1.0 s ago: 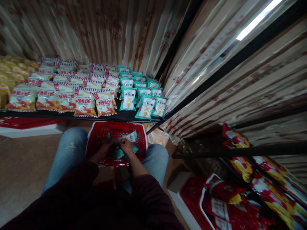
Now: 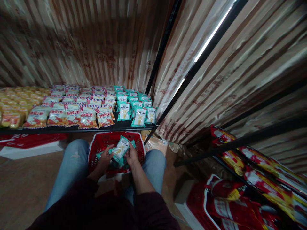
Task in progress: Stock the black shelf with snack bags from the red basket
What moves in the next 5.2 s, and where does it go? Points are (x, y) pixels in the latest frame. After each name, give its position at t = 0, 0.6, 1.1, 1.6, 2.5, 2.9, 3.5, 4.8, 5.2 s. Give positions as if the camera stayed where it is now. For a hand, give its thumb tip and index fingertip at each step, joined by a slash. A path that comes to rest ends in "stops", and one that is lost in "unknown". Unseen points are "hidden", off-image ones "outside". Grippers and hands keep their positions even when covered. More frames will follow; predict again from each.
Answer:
teal and white snack bag: (121, 149) (121, 150) (118, 151) (118, 152) (112, 149) (110, 147) (118, 156) (114, 151) (115, 151)
left hand: (116, 153)/(115, 146) (113, 155)/(113, 151) unknown
right hand: (129, 142)/(128, 145) (131, 141)/(130, 144) (120, 150)/(120, 150) unknown

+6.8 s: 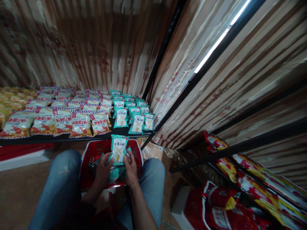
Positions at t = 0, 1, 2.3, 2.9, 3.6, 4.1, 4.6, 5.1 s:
teal and white snack bag: (118, 149) (120, 138) (120, 124) (119, 124) stops
left hand: (114, 158)/(112, 154) (117, 143)/(112, 140) (118, 127)/(116, 124) (122, 128)/(115, 120) (121, 126)/(117, 119) stops
right hand: (124, 158)/(127, 151) (126, 147)/(128, 142) (124, 138)/(124, 129) (126, 135)/(125, 128) (123, 125)/(126, 118) (125, 117)/(129, 112) (125, 116)/(129, 110) (124, 122)/(128, 112)

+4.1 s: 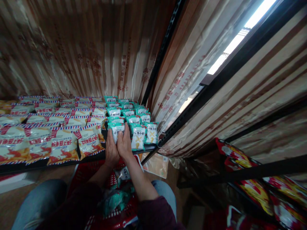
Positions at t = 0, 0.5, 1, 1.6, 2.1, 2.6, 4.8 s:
teal and white snack bag: (115, 201) (115, 201) (115, 201) (115, 201) (115, 201) (115, 201) (109, 201)
left hand: (119, 140)/(110, 130) (119, 140)/(111, 130) (116, 141)/(110, 131) (121, 141)/(111, 130) (122, 141)/(112, 130) (123, 140)/(113, 130) (103, 217)/(109, 207)
right hand: (120, 133)/(126, 124) (120, 131)/(125, 122) (119, 139)/(124, 126) (133, 142)/(141, 132) (132, 142)/(139, 132) (131, 143)/(139, 133) (115, 192)/(111, 187)

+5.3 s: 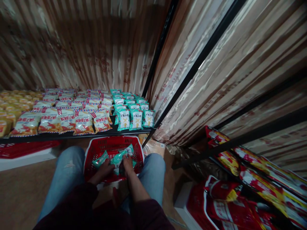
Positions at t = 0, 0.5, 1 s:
left hand: (114, 165)/(115, 161) (118, 166)/(117, 157) (112, 156)/(110, 153)

